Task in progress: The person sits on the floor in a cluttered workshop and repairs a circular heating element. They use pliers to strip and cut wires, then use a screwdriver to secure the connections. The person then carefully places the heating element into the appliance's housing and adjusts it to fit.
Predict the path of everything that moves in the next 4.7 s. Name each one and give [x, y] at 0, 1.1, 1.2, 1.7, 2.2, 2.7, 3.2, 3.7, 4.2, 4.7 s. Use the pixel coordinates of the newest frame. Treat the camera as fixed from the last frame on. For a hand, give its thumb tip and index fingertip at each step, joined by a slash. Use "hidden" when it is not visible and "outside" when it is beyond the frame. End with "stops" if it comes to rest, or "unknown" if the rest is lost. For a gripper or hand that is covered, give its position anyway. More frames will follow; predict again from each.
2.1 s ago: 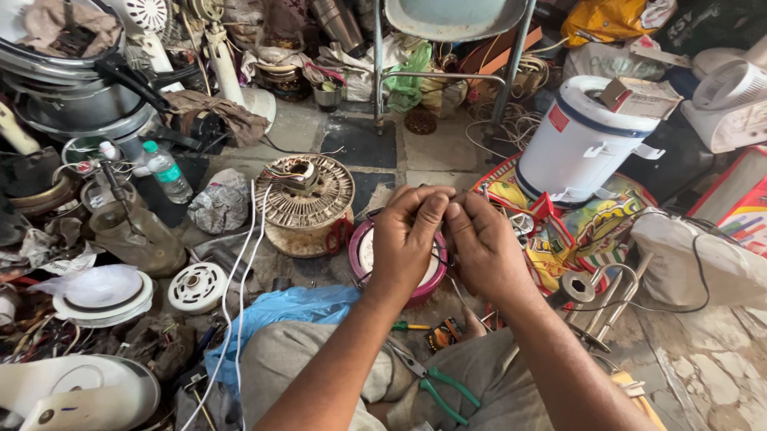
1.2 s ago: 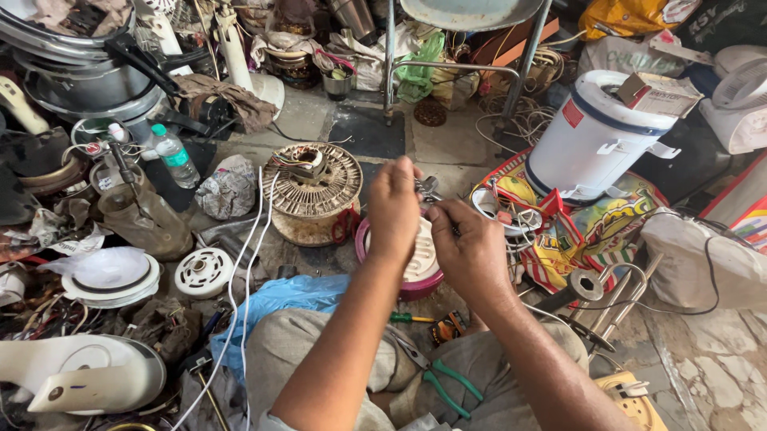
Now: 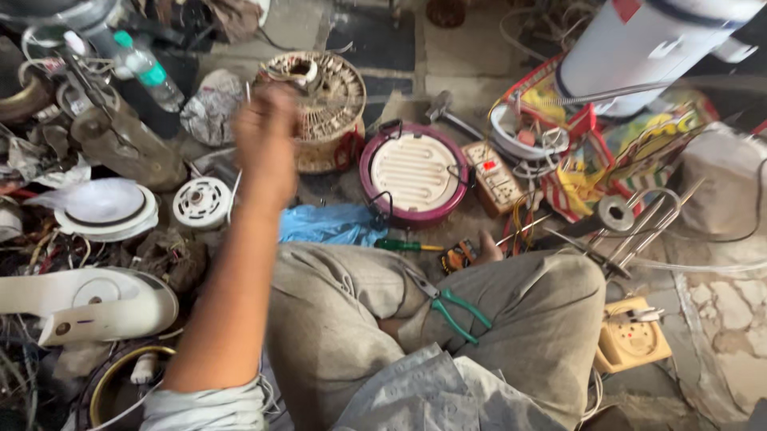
coiled metal heating wire: [623, 90] [426, 169] [379, 155] [409, 172] [424, 181] [432, 176] [449, 173] [438, 202] [440, 209] [443, 200]
left hand: [277, 95]/[286, 104] [370, 154]/[371, 149] [374, 155]/[376, 150] [395, 169]/[395, 158] [416, 181]/[418, 171] [424, 175]/[424, 163] [442, 170]/[440, 156] [428, 201]/[435, 186] [418, 214]/[434, 199] [425, 201]/[435, 181]
right hand: [706, 173]/[712, 171] [548, 217]/[556, 195] [496, 202]/[500, 171] [419, 183]/[417, 175] [435, 191]/[426, 175] [442, 183]/[432, 169] [458, 189]/[448, 184] [446, 207]/[429, 210] [443, 219]/[434, 231] [458, 205]/[450, 200]

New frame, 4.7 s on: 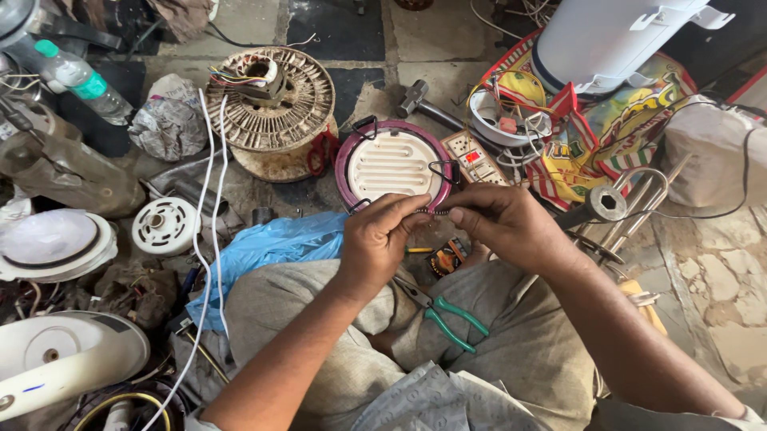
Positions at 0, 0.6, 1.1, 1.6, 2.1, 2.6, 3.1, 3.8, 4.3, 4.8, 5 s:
coiled metal heating wire: [437, 212] [410, 227] [400, 210] [415, 226] [442, 177] [448, 175] [446, 222] [434, 232] [444, 225] stops
left hand: [417, 216]/[428, 195] [397, 233]/[398, 226] [388, 212]/[388, 199] [406, 229]/[405, 221] [411, 173]/[400, 153] [441, 181]/[445, 185] [436, 223]/[437, 212] [436, 230]/[434, 230] [439, 226]/[438, 216] stops
right hand: [454, 216]/[443, 209] [409, 233]/[412, 225] [413, 215]/[407, 212] [427, 230]/[424, 221] [447, 184]/[438, 187] [474, 187]/[471, 162] [457, 220]/[457, 220] [442, 231]/[443, 234] [465, 219]/[457, 220] [454, 225]/[450, 221] [453, 227]/[450, 230]

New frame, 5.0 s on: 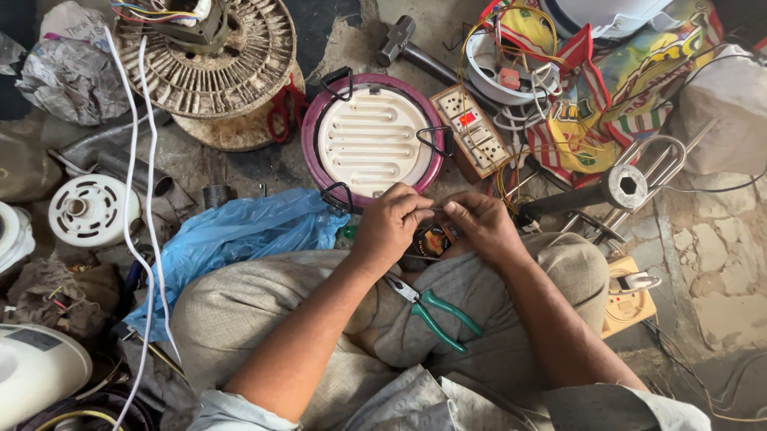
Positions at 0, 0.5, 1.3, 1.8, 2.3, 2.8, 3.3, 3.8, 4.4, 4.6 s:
coiled metal heating wire: [436, 211] [432, 212] [436, 212] [431, 183] [369, 117] [327, 139] stops
left hand: [432, 213]/[428, 204] [430, 212]/[428, 211] [432, 210]/[429, 201] [422, 198]/[413, 192] [285, 124]/[286, 108] [302, 143]/[307, 133] [307, 149]/[311, 139] [304, 148]/[311, 139] [302, 150]/[311, 138] [312, 147]/[313, 138]
right hand: [447, 206]/[442, 207] [438, 203]/[434, 205] [442, 207]/[437, 208] [484, 175]/[472, 165] [379, 135]/[384, 124] [344, 137]/[350, 136] [342, 143]/[348, 140] stops

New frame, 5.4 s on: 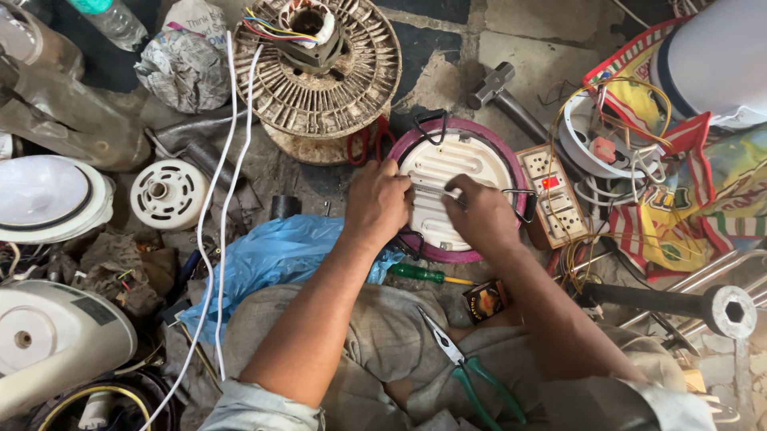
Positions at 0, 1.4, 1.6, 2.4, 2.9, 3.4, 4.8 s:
coiled metal heating wire: [429, 192] [439, 192] [449, 195] [471, 201] [444, 201] stops
left hand: [408, 196]/[404, 189] [404, 191]/[406, 186] [408, 191]/[406, 187] [492, 247]/[484, 219] [413, 197]/[409, 191] [404, 193]/[402, 191] [410, 201]/[404, 199]
right hand: [446, 198]/[450, 189] [483, 229]/[485, 215] [504, 228]/[487, 206] [497, 216]/[483, 202] [476, 229]/[477, 208] [489, 240]/[475, 217] [484, 234]/[474, 209]

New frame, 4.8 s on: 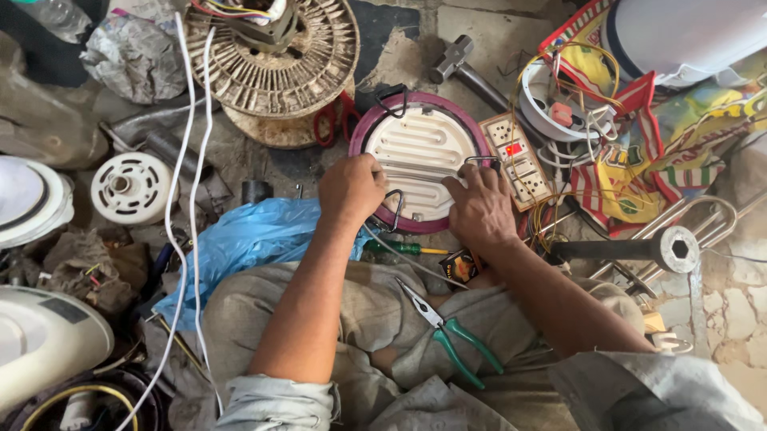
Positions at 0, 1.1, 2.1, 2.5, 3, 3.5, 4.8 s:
green-handled needle-nose pliers: [445, 329] [445, 329] [445, 329] [445, 329] [445, 329] [445, 329] [501, 97]
left hand: [383, 177]/[377, 176] [372, 160]/[363, 159] [377, 174]/[366, 170] [378, 175]/[365, 172] [378, 177]/[358, 170] [400, 142]/[387, 132] [416, 86]/[411, 79]
right hand: [456, 204]/[445, 180] [484, 199]/[478, 190] outside [480, 157]/[466, 129] [484, 183]/[461, 150] [457, 195]/[446, 170] [525, 106]/[483, 114]

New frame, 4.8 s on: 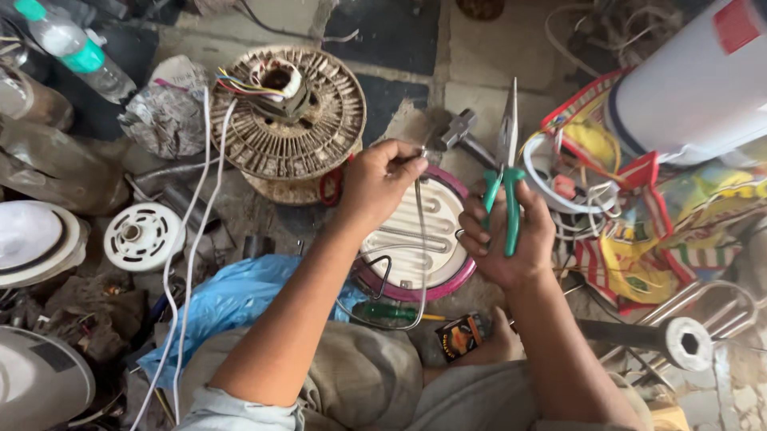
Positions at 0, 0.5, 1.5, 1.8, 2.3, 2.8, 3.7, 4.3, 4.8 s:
coiled metal heating wire: [422, 233] [394, 233] [399, 231] [401, 231] [394, 232] [397, 231] stops
green-handled needle-nose pliers: [505, 177] [459, 198] [465, 189] [466, 195] [582, 172] [481, 195] [462, 194] [459, 204] [461, 210]
left hand: [424, 161]/[420, 155] [411, 154]/[410, 149] [426, 176]/[430, 170] [429, 179]/[432, 174] [415, 159]/[412, 151] [416, 160]/[412, 153] [427, 178]/[427, 173] [429, 188]/[435, 188] [431, 189]/[439, 183]
right hand: [526, 189]/[487, 192] [449, 241]/[456, 226] [470, 217]/[468, 181] [473, 221]/[469, 186] [609, 188]/[571, 178] [467, 230]/[474, 223] [471, 224]/[466, 186] [466, 227]/[465, 201] [470, 230]/[469, 215]

